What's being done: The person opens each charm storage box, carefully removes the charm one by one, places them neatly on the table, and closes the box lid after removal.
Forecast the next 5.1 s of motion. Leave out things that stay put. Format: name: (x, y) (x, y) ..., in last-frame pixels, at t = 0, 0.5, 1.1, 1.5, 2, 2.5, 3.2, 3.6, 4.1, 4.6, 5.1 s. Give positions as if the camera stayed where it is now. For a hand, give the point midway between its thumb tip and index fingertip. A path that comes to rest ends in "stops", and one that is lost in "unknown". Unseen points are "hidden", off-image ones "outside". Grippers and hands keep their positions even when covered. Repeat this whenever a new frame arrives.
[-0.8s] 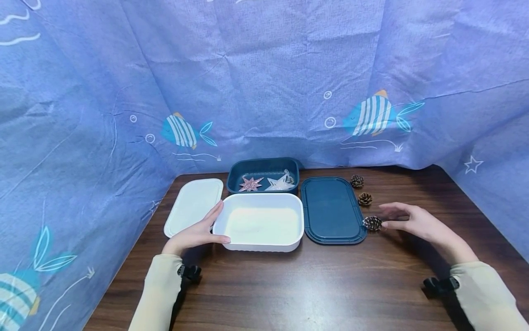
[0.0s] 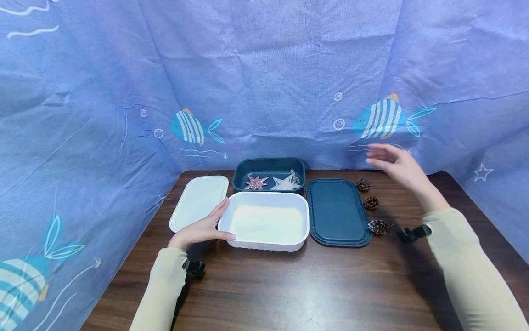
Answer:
white star ornament: (285, 184) (285, 184) (285, 184) (285, 184) (285, 184) (285, 184) (281, 185) (279, 184) (276, 183) stops
right hand: (370, 153) (335, 116) (297, 124) (288, 148) (284, 169) (282, 178) (285, 178) (290, 182) (283, 181) (282, 181) (281, 177)

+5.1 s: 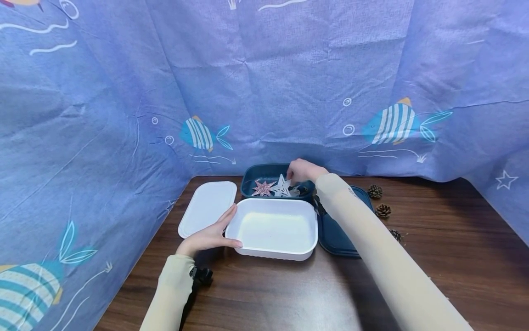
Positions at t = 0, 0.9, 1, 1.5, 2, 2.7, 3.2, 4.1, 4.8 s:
white star ornament: (282, 187) (289, 172) (293, 169) (316, 162) (340, 164) (372, 156) (403, 157) (416, 179) (408, 188)
right hand: (289, 183) (299, 167) (303, 165) (328, 158) (352, 158) (387, 150) (420, 152) (435, 172) (432, 181)

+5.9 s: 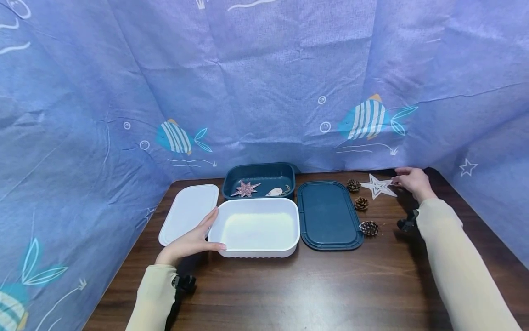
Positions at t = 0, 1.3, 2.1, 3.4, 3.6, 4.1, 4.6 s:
right hand: (397, 176) (390, 184) (376, 164) (294, 146) (283, 149) (275, 160) (274, 174)

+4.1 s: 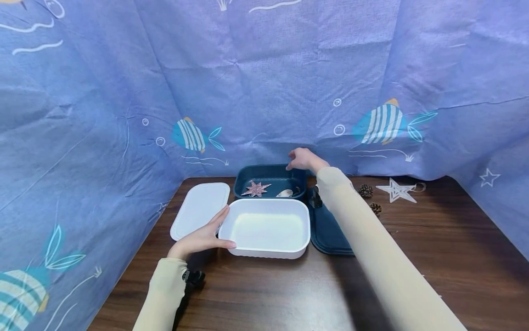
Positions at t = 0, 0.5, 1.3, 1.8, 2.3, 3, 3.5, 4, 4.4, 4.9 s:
cream heart ornament: (285, 193) (285, 193) (284, 194) (282, 194) (283, 194) (282, 193) (285, 190) (284, 174) (294, 170) (325, 162)
right hand: (287, 161) (285, 175) (282, 190) (282, 193) (285, 192) (284, 194) (284, 189) (283, 168) (294, 162) (326, 154)

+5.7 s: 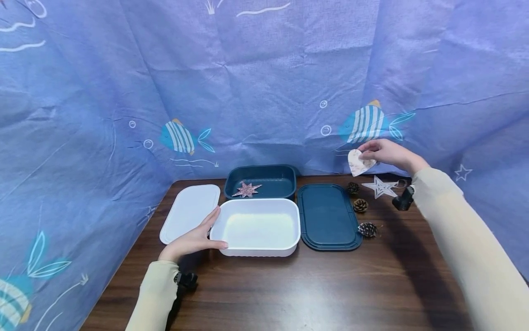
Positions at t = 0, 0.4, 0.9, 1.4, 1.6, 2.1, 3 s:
cream heart ornament: (360, 163) (386, 171) (394, 189) (392, 203) (391, 204) stops
right hand: (360, 153) (383, 160) (390, 180) (388, 195) (386, 196) (394, 201) (398, 202)

